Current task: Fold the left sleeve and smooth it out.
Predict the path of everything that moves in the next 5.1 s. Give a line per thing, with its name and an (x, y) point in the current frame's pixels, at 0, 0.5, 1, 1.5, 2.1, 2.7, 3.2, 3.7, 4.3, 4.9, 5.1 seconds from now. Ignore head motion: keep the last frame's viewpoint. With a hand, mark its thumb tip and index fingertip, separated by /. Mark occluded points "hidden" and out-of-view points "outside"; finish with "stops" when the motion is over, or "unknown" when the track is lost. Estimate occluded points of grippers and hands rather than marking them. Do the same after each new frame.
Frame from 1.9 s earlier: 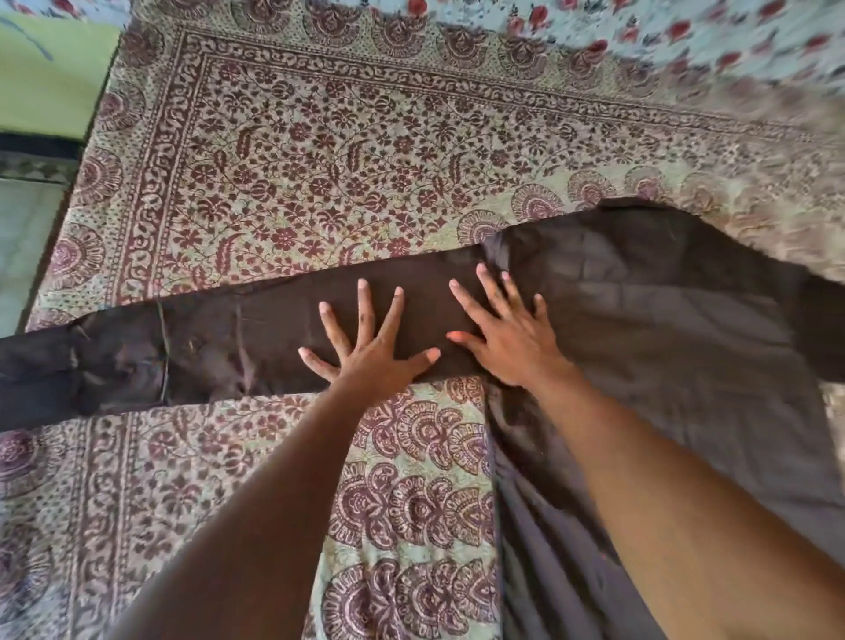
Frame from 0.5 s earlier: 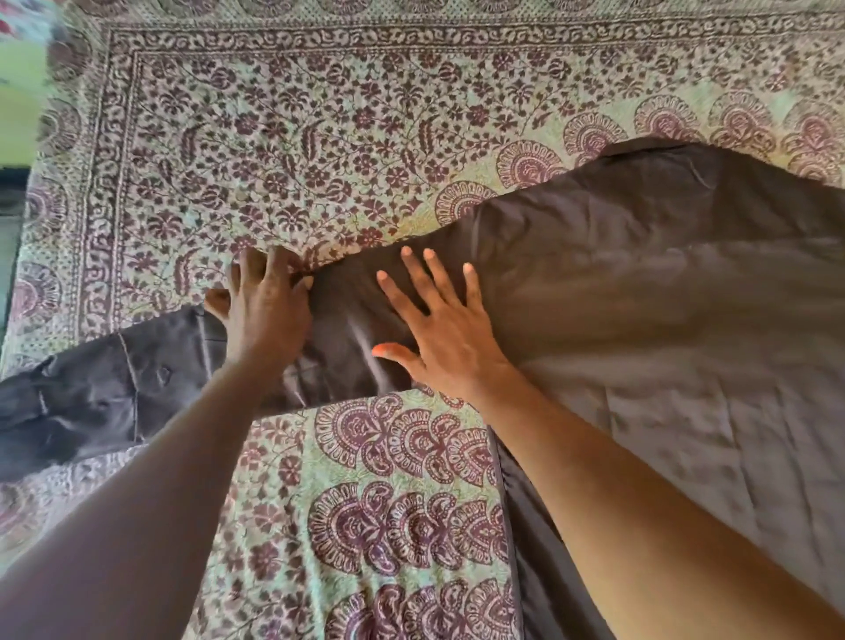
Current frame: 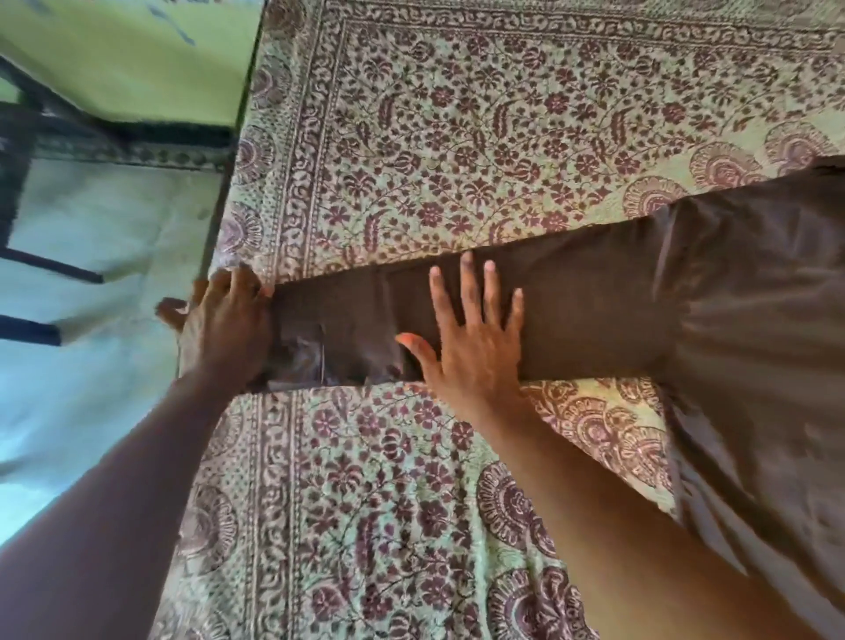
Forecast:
left hand: (261, 297)/(247, 293) (236, 310)/(240, 297) (388, 369)/(372, 305) (620, 357)/(614, 282) (699, 373)/(689, 250) (719, 388)/(706, 249) outside outside outside/(838, 616) outside outside
right hand: (403, 335)/(440, 274) (277, 374)/(278, 314) (454, 322)/(450, 271) (663, 309)/(674, 268) (724, 303)/(735, 260) (808, 345)/outside outside outside outside (839, 550)/outside (731, 561)/(708, 509)

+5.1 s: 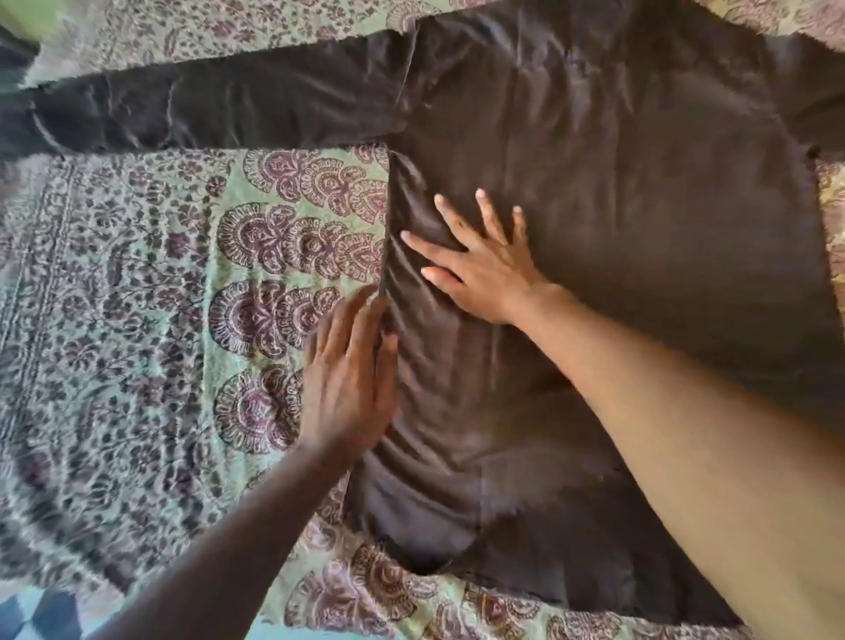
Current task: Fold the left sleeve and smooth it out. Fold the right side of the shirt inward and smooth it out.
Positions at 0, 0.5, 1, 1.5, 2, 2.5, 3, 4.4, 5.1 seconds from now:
left hand: (388, 337)/(384, 301) (457, 470)/(447, 384) (549, 484)/(537, 400) (576, 520)/(554, 456) (508, 558)/(444, 483) (482, 470)/(432, 412) (547, 545)/(484, 450) (527, 541)/(488, 465) (120, 218)/(96, 180)
right hand: (425, 273)/(408, 232) (536, 359)/(543, 302) (633, 570)/(619, 513) (806, 633)/outside (749, 502)/(784, 446) (651, 460)/(699, 392) (640, 536)/(707, 450) (679, 534)/(714, 516) (182, 182)/(232, 170)

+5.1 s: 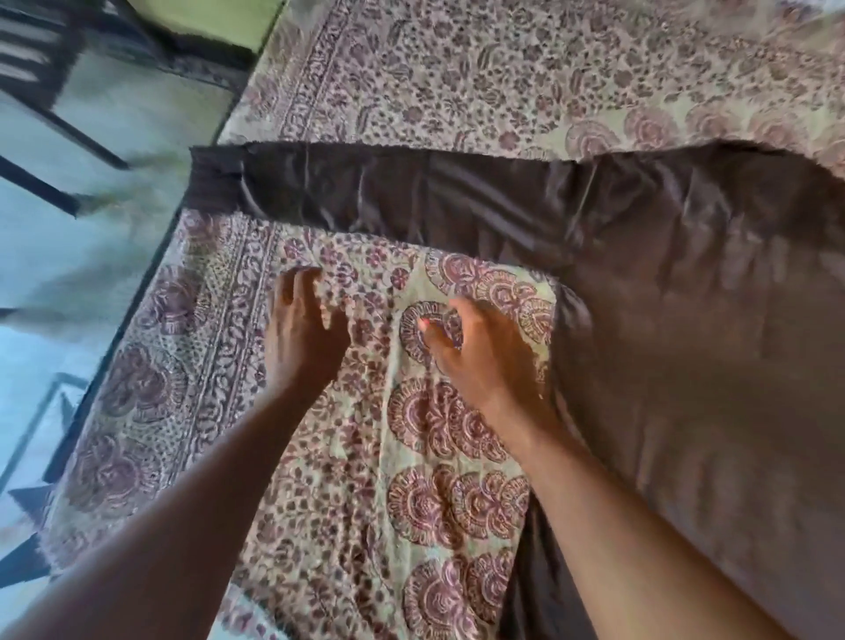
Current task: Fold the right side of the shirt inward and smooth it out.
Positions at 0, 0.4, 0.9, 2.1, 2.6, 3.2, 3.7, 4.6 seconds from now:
dark brown long-sleeved shirt: (700, 350) (647, 305) (667, 310) (601, 365) (600, 366) (623, 370) (658, 383) (692, 397)
left hand: (335, 315)/(318, 276) (243, 217)/(225, 209) (336, 190)/(330, 160) (752, 296)/(779, 253) (762, 313)/(798, 268) (788, 321)/(787, 279) (648, 351)/(631, 300) (632, 361)/(623, 300)
right hand: (423, 317)/(449, 297) (316, 228)/(320, 214) (361, 102)/(353, 174) outside outside (824, 314)/(837, 272) (752, 283)/(765, 283) (645, 178)/(662, 179)

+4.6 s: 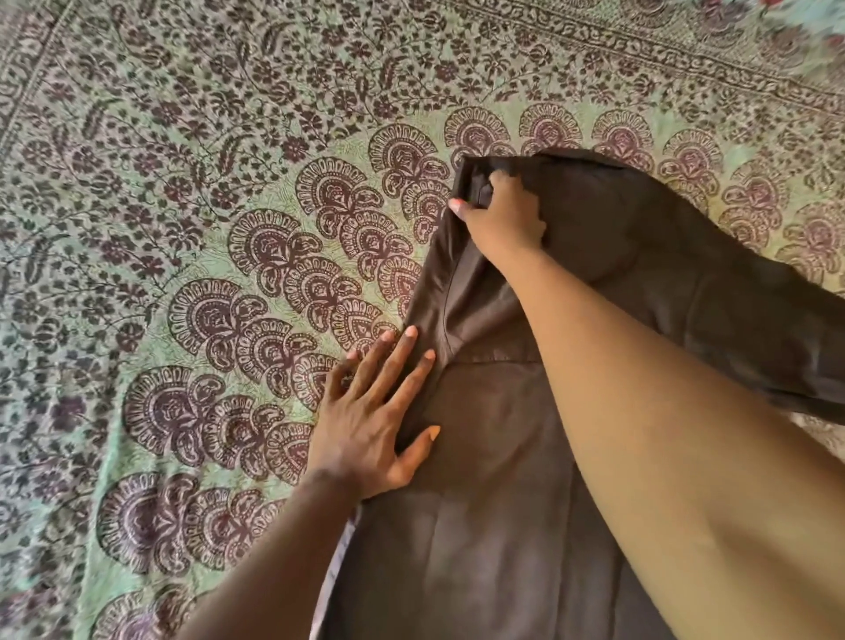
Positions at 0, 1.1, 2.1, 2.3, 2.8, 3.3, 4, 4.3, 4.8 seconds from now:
dark brown long-sleeved shirt: (568, 422) (576, 433) (571, 580) (573, 610) (580, 627) (576, 600) (583, 584) (583, 585) (578, 570)
left hand: (431, 427)/(423, 351) (434, 426)/(425, 351) outside outside outside outside outside outside outside
right hand: (453, 197)/(478, 196) (495, 334)/(517, 291) outside/(406, 534) outside/(448, 560) outside/(445, 595) outside/(389, 635) (424, 582)/(477, 513) outside/(384, 590) (445, 474)/(447, 430)

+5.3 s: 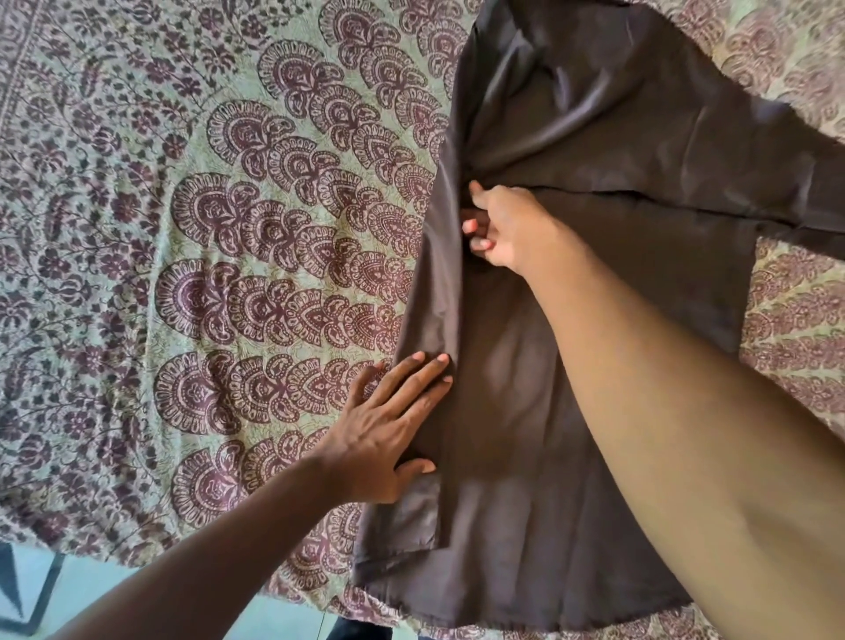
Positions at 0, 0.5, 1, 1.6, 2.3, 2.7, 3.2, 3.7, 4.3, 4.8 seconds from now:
dark brown long-sleeved shirt: (574, 317) (580, 305) (576, 301) (570, 296) (576, 302) (576, 307) (577, 288) (580, 248) (579, 217) (580, 211)
left hand: (430, 468)/(443, 372) (434, 467)/(441, 376) (431, 472)/(437, 382) (425, 471)/(435, 388) (424, 478)/(442, 397) (429, 489)/(442, 420) (439, 355)/(439, 307) (453, 258)/(443, 201) stops
right hand: (468, 197)/(478, 202) (500, 182)/(522, 178) (481, 181)/(493, 162) (437, 239)/(463, 171) (440, 251)/(460, 183) (445, 241)/(458, 177) (468, 188)/(477, 144) (482, 94)/(497, 62) (480, 52)/(509, 1) (477, 66)/(487, 15)

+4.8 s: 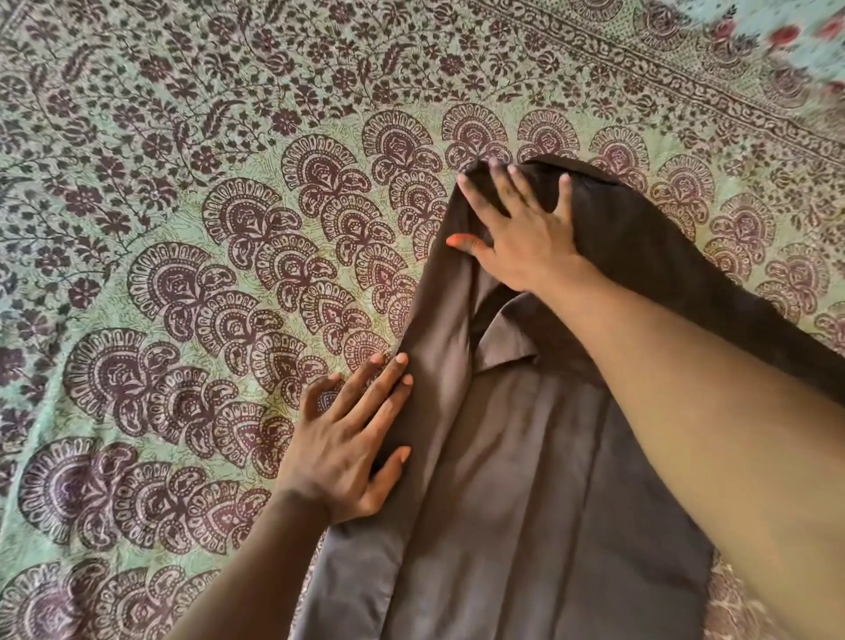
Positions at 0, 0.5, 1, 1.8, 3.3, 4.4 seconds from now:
dark brown long-sleeved shirt: (548, 416) (551, 412) (550, 415) (555, 413) (537, 511) (561, 586)
left hand: (399, 448)/(399, 376) (400, 448)/(399, 376) (398, 448)/(399, 377) (398, 446)/(399, 377) (356, 606)/(356, 531) outside
right hand: (450, 234)/(467, 176) (537, 271)/(561, 262) (593, 259)/(597, 238) (546, 219)/(556, 219) (378, 428)/(400, 363) outside

